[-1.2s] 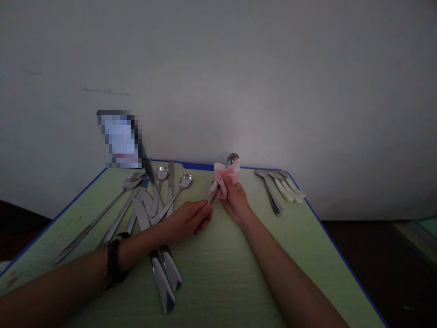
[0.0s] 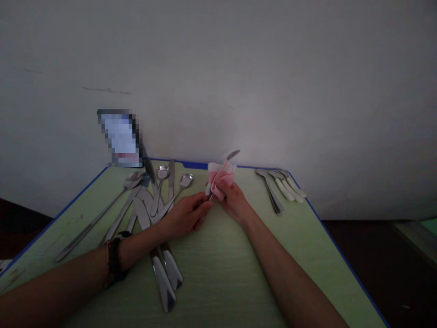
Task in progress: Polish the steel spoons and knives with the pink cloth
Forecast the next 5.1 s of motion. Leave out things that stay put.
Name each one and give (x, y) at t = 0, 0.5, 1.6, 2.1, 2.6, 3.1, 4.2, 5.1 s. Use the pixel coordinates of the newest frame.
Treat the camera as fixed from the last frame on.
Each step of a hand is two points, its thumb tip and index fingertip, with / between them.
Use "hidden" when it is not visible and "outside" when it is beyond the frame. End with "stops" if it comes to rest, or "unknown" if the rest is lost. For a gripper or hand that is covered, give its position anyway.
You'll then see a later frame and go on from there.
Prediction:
pink and white cloth: (221, 179) (217, 179) (235, 175) (236, 175) (237, 173) (238, 175) (236, 177) (230, 173)
steel spoon: (215, 184) (214, 181) (218, 194) (220, 191) (220, 193) (222, 197) (220, 196) (218, 195)
left hand: (214, 203)/(206, 212) (213, 201)/(206, 213) (213, 206)/(217, 209) (214, 205)/(219, 208) (211, 205)/(218, 191) (213, 211)/(221, 194) (214, 209)/(221, 192) (213, 208)/(218, 189)
right hand: (216, 179)/(211, 182) (211, 183)/(207, 184) (226, 177)/(227, 169) (235, 168)/(226, 173) (230, 175)/(230, 171) (230, 169)/(225, 177) (236, 166)/(223, 177) (225, 175)/(224, 174)

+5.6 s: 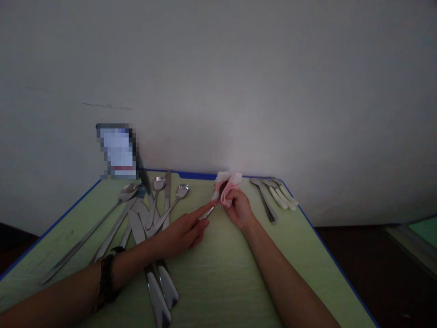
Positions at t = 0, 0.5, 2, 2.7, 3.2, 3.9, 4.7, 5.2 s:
pink and white cloth: (227, 186) (228, 185) (232, 186) (221, 189) (215, 192) (220, 191) (219, 190) (232, 185)
steel spoon: (213, 207) (214, 206) (215, 205) (214, 196) (210, 196) (210, 198) (207, 193) (215, 200)
left hand: (209, 220)/(215, 203) (209, 221)/(215, 202) (209, 217)/(215, 201) (203, 208)/(203, 218) (204, 208)/(201, 217) (205, 208)/(202, 217) (202, 205)/(198, 215) (207, 211)/(203, 220)
right hand: (227, 197)/(226, 191) (221, 187)/(218, 186) (234, 176)/(223, 182) (225, 184)/(213, 185) (215, 193)/(209, 195) (222, 183)/(214, 190) (230, 177)/(216, 177) (245, 176)/(228, 172)

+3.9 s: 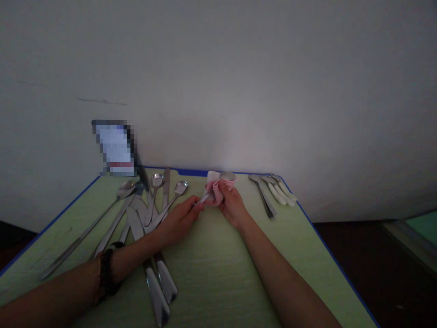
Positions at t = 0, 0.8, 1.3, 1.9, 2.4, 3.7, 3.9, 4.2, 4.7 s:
pink and white cloth: (218, 188) (218, 186) (230, 181) (233, 180) (228, 184) (223, 182) (224, 184) (226, 182) (229, 183)
steel spoon: (208, 194) (206, 190) (213, 197) (220, 205) (212, 192) (210, 196) (211, 198) stops
left hand: (204, 204)/(200, 213) (200, 201)/(197, 212) (205, 207)/(202, 216) (207, 208)/(194, 223) (205, 201)/(196, 217) (203, 204)/(199, 220) (203, 206)/(199, 222) (204, 209)/(202, 222) (206, 209)/(205, 217)
right hand: (220, 180)/(213, 186) (228, 174)/(215, 174) (243, 172)/(226, 169) (244, 173)/(227, 168) (243, 172)/(221, 171) (231, 174)/(216, 172) (226, 177)/(217, 178) (225, 178)/(219, 181) (225, 178)/(223, 178)

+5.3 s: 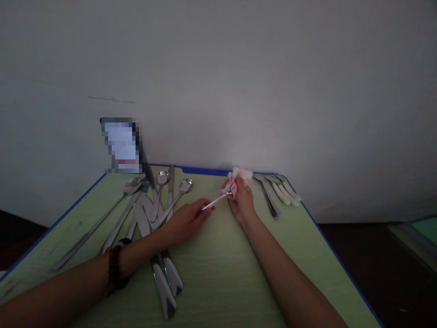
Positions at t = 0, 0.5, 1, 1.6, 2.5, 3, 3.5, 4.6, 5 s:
steel spoon: (218, 199) (216, 200) (215, 190) (215, 176) (219, 181) (218, 185) (213, 181) (217, 180) (215, 183)
left hand: (211, 209)/(213, 213) (213, 209)/(212, 213) (210, 197)/(209, 191) (205, 178)/(204, 176) (213, 189)/(206, 203) (209, 193)/(202, 207) (200, 184)/(200, 195) (203, 189)/(208, 194) (196, 191)/(199, 199)
right hand: (236, 172)/(230, 176) (239, 175)/(230, 182) (240, 171)/(233, 171) (248, 169)/(236, 166) (236, 172)/(236, 168) (231, 175)/(230, 185) (226, 178)/(227, 173) (233, 174)/(232, 173) (232, 174)/(229, 173)

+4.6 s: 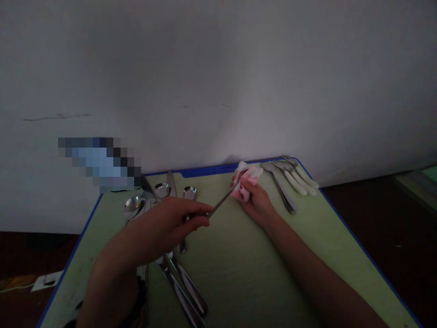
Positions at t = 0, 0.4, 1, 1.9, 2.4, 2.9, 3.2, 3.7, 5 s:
pink and white cloth: (245, 179) (243, 181) (239, 183) stops
left hand: (209, 219)/(216, 216) (202, 215)/(207, 220) (202, 220)/(202, 228) (215, 213)/(202, 227) (211, 210)/(210, 207) (208, 210)/(208, 215) (211, 212)/(209, 216) (210, 211)/(210, 210) (208, 210)/(211, 216)
right hand: (241, 179)/(239, 176) (239, 180)/(236, 178) (236, 183)/(231, 179) stops

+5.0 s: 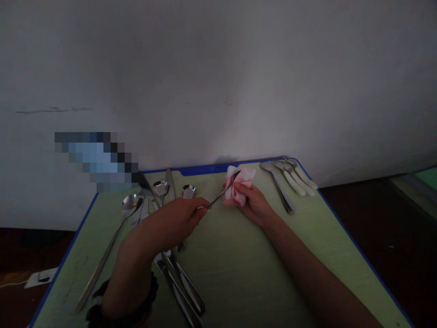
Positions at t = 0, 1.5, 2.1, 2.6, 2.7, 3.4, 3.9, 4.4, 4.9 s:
pink and white cloth: (238, 185) (245, 191) (245, 184) (240, 184) (240, 185) (237, 190) stops
steel spoon: (219, 196) (226, 202) (226, 203) (224, 206) (223, 207) (222, 203) (222, 204) stops
left hand: (207, 208)/(210, 214) (217, 226)/(217, 221) (216, 221)/(219, 215) (217, 223)/(218, 218) stops
right hand: (233, 184)/(230, 180) (241, 189)/(234, 185) (258, 173)/(249, 177) (236, 187)/(234, 181) (235, 188)/(232, 182) (234, 187)/(229, 188) (237, 195)/(230, 186) (233, 192)/(230, 184) (233, 190)/(229, 184)

